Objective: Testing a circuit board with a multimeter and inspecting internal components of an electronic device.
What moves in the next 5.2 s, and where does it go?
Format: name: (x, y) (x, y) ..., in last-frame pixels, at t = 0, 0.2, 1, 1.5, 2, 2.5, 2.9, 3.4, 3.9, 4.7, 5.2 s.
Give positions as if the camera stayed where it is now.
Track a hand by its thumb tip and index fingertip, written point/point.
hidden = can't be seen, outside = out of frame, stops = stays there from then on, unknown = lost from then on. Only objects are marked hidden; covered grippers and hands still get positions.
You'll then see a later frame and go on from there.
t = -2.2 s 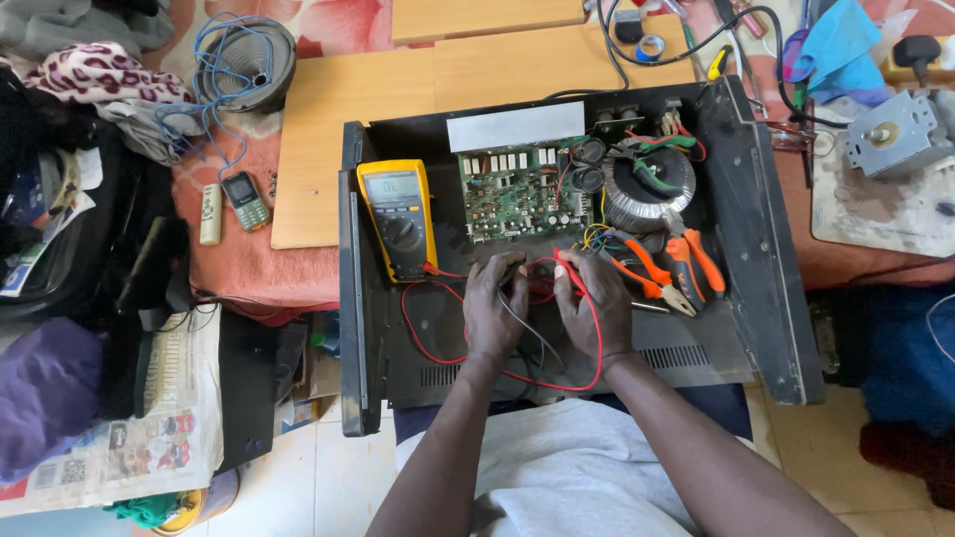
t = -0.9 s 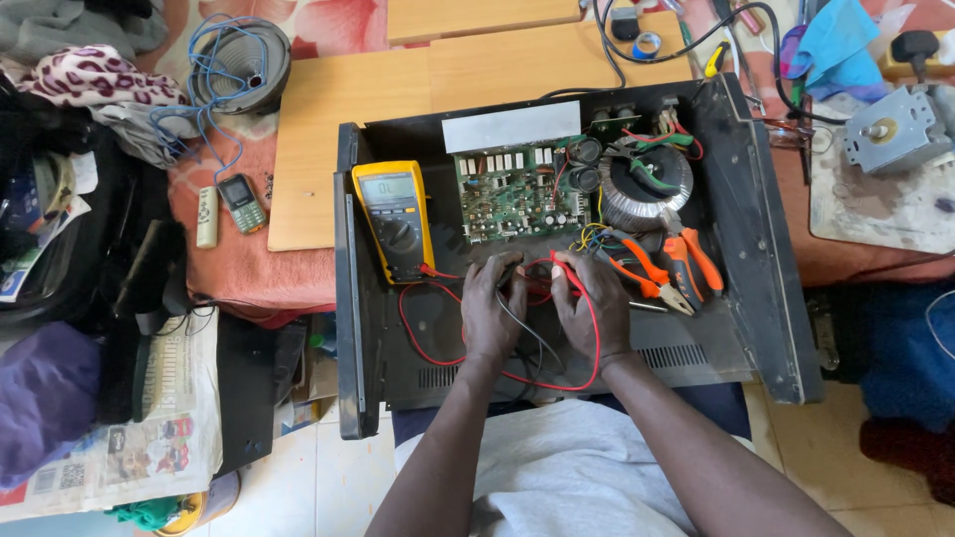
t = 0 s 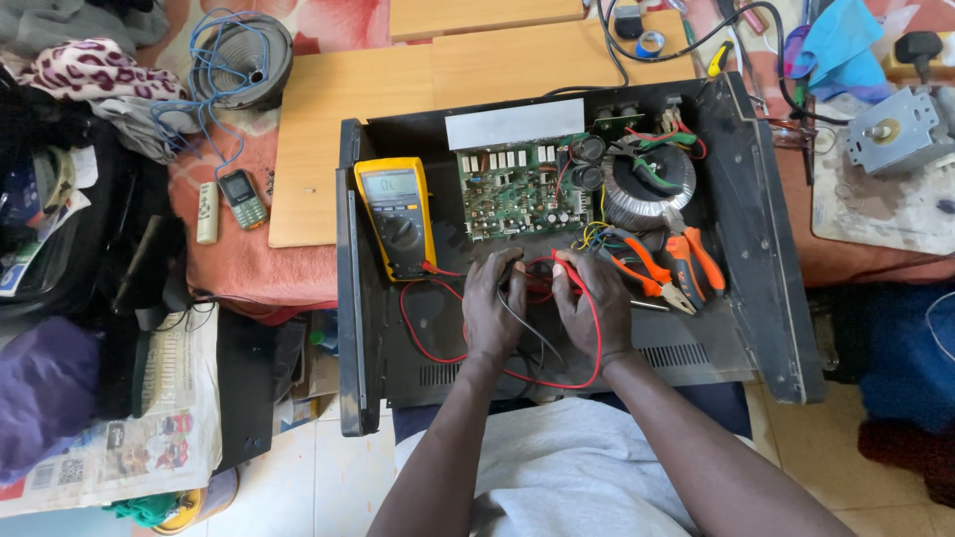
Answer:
red multimeter probe: (566, 267) (564, 267) (563, 267) (564, 268) (564, 268) (564, 267) (563, 267) (563, 268) (556, 275) (520, 275) (500, 276)
black multimeter probe: (506, 273) (504, 275) (496, 282) (496, 276) (514, 288) (498, 247) (499, 246) (507, 264) (513, 256) (492, 249) (468, 249)
left hand: (517, 265)/(521, 255) (512, 265)/(517, 249) (508, 271)/(501, 280) (514, 269)/(504, 271) (543, 274)/(532, 267) (537, 274)/(514, 234) (534, 275)/(513, 240) (512, 270)/(516, 249) (526, 276)/(526, 257) (514, 279)/(510, 256) (492, 272)/(489, 259)
right hand: (556, 266)/(557, 255) (556, 266)/(557, 255) (553, 266)/(554, 257) (555, 266)/(555, 256) (555, 267)/(556, 257) (553, 265)/(555, 255) (553, 265)/(554, 256) (551, 267)/(552, 257) (549, 275)/(550, 265) (529, 281)/(529, 256) (536, 258)/(534, 246)

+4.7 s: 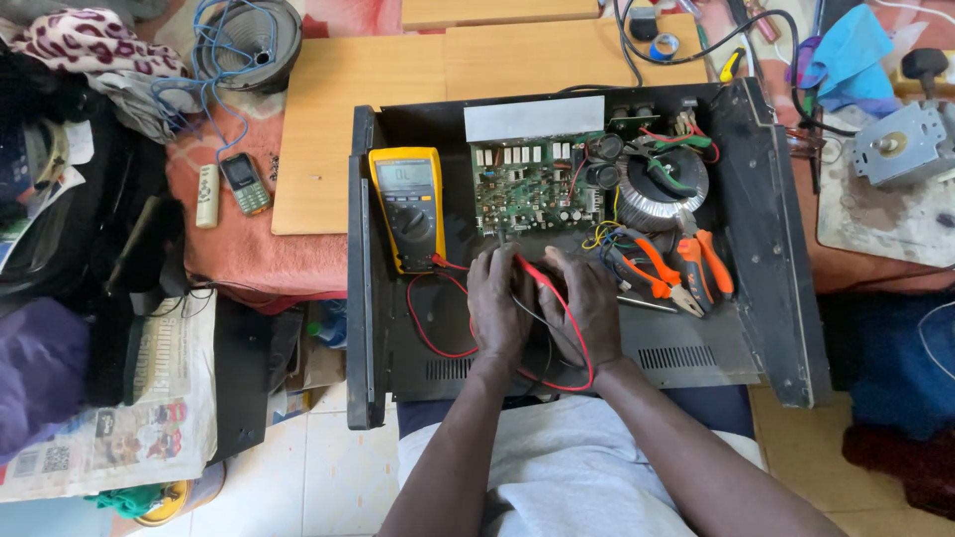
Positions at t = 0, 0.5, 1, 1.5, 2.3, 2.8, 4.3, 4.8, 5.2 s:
red multimeter probe: (533, 272) (513, 272) (496, 277) (485, 274) (485, 274) (522, 278) (523, 278) (510, 276) (502, 276)
black multimeter probe: (504, 245) (481, 244) (465, 241) (452, 240) (450, 247) (501, 240) stops
left hand: (525, 276)/(522, 252) (504, 268)/(502, 254) (499, 277)/(495, 254) (505, 275)/(484, 243) (486, 262)/(477, 233) (530, 266)/(525, 236) (527, 263)/(524, 241) (522, 262)/(514, 234) (516, 271)/(516, 245)
right hand: (541, 278)/(543, 253) (550, 255)/(549, 243) (519, 153)/(525, 89) (528, 137)/(530, 96) (561, 147)/(574, 94) (608, 150)/(616, 143) (606, 126)/(615, 116) (598, 157)/(625, 126) (513, 276)/(507, 261)

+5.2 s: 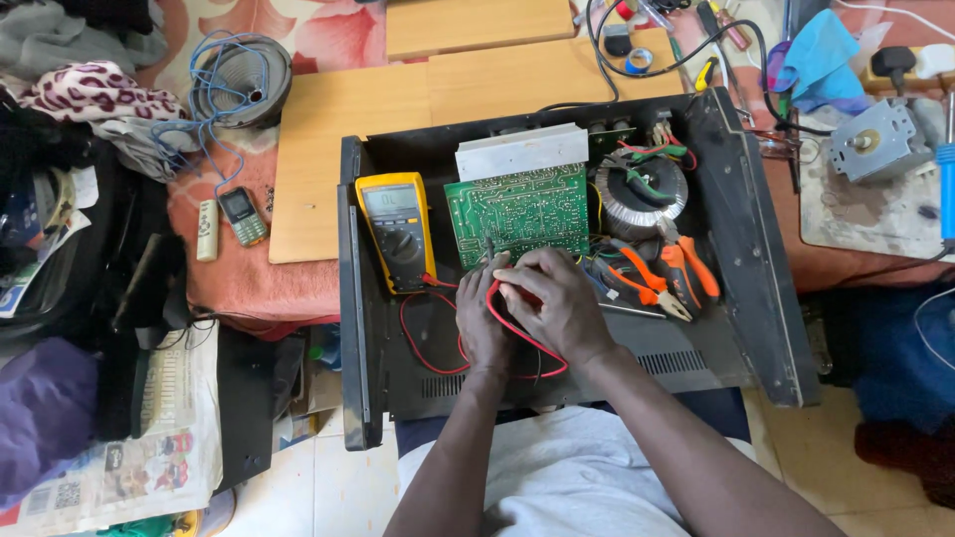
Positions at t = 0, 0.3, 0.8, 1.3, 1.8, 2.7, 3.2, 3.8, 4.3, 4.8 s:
red multimeter probe: (495, 288) (515, 297) (546, 243) (537, 263) (541, 285) (543, 224) (542, 218) stops
black multimeter probe: (491, 251) (494, 251) (484, 268) (483, 279) (481, 281) (482, 236) (495, 239) (494, 234) (495, 226) (493, 225)
left hand: (509, 283)/(508, 257) (508, 284)/(508, 256) (493, 271)/(479, 248) (490, 274)/(487, 255) (489, 268)/(482, 252) (494, 231)/(487, 210) (503, 229)/(500, 210) (503, 219)/(499, 211) (506, 219)/(497, 197) (506, 214)/(498, 197)
right hand: (505, 288)/(498, 274) (508, 278)/(505, 273) (545, 242)/(555, 236) (538, 264)/(532, 254) (540, 285)/(532, 271) (531, 219)/(534, 207) (530, 209)/(533, 196) stops

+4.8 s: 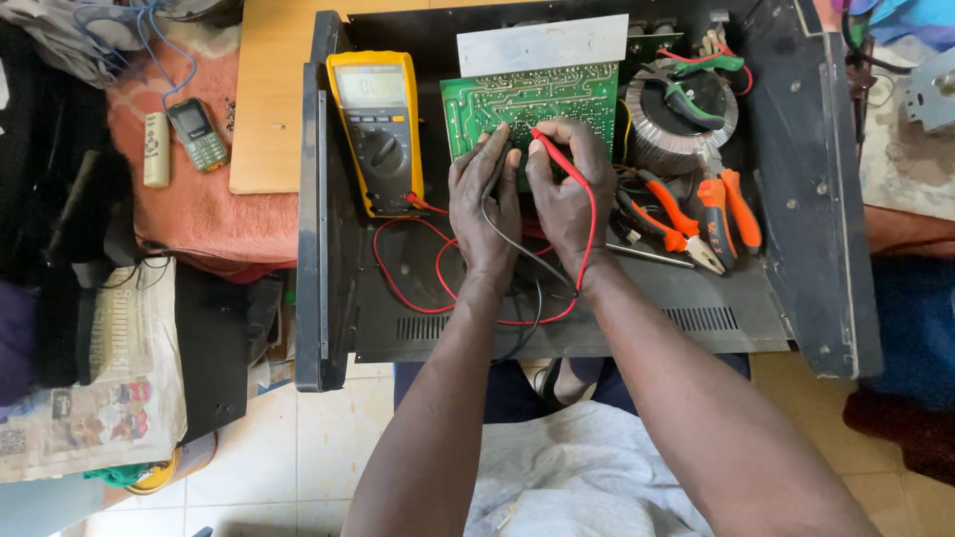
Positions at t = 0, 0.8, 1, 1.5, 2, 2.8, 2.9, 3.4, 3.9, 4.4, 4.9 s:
red multimeter probe: (554, 152) (564, 150) (565, 149) (586, 162) (575, 163) (568, 164) (566, 154) (560, 156) (559, 155) (550, 154) (549, 155)
left hand: (515, 151)/(507, 128) (501, 152)/(491, 125) (495, 156)/(484, 130) (508, 149)/(496, 121) (503, 139)/(497, 115) (509, 147)/(508, 123) (507, 148)/(503, 124) (510, 151)/(508, 121) (508, 152)/(504, 125) (517, 149)/(509, 126) (516, 147)/(510, 125)
right hand: (540, 143)/(543, 126) (551, 138)/(557, 120) (554, 135)/(559, 119) (578, 150)/(584, 133) (565, 151)/(573, 134) (551, 145)/(546, 130) (555, 142)/(554, 124) (551, 145)/(554, 128) (549, 144)/(553, 125) (541, 148)/(543, 129) (538, 148)/(538, 134)

